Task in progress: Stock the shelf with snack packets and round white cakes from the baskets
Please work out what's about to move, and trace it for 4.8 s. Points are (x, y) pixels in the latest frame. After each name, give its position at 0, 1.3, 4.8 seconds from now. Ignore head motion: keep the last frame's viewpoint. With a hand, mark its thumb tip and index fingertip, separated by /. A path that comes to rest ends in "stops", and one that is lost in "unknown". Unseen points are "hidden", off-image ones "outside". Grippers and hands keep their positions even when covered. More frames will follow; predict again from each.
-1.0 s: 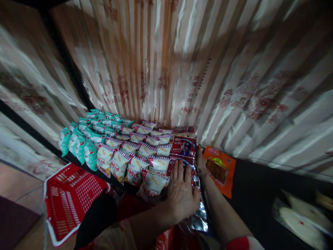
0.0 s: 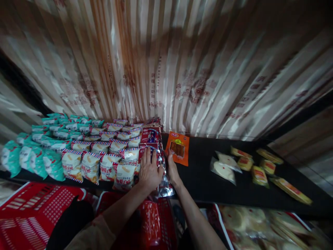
orange snack stick packet: (178, 148) (175, 147) (171, 139)
left hand: (159, 165)/(155, 151) (193, 182)/(188, 166) unknown
right hand: (171, 154)/(168, 148) (181, 157)/(179, 150) (137, 244)/outside

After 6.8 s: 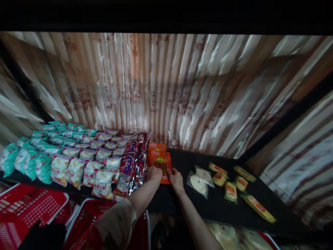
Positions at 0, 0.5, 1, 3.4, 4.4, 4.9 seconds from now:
orange snack stick packet: (160, 167) (158, 159) (158, 158) (156, 155) stops
orange snack stick packet: hidden hidden hidden (119, 234) (116, 230) outside
right hand: (169, 169)/(167, 171) (166, 163)/(166, 164) (166, 163)/(166, 160) (121, 230)/(118, 229) outside (115, 248)/(116, 236)

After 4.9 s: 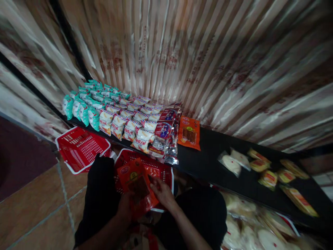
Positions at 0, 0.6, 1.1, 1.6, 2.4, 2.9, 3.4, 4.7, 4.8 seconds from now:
orange snack stick packet: (137, 187) (166, 188) (201, 166) (196, 145) (193, 138) stops
left hand: (137, 191)/(140, 190) (159, 192)/(157, 186) (193, 179)/(191, 166) (193, 155)/(190, 149) (193, 153)/(191, 145) (192, 153)/(190, 146) (193, 155)/(191, 146) (194, 160)/(189, 149) (195, 161)/(189, 150)
right hand: (151, 185)/(151, 179) (183, 195)/(178, 195) (216, 171)/(211, 170) (206, 149)/(203, 149) (201, 141)/(203, 138) (199, 142)/(200, 140) (185, 133)/(186, 128) (182, 135)/(186, 128) (182, 135)/(185, 129)

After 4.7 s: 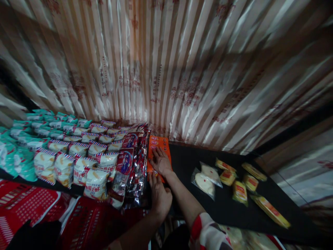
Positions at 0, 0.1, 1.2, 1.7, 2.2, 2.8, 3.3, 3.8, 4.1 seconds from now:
left hand: (163, 191)/(158, 175) (164, 192)/(159, 176) (161, 156)/(157, 156) (159, 156)/(156, 155) (160, 156)/(158, 156) (162, 156)/(159, 156) (164, 158)/(157, 155) stops
right hand: (150, 159)/(153, 150) (150, 159)/(153, 150) (169, 160)/(171, 156) stops

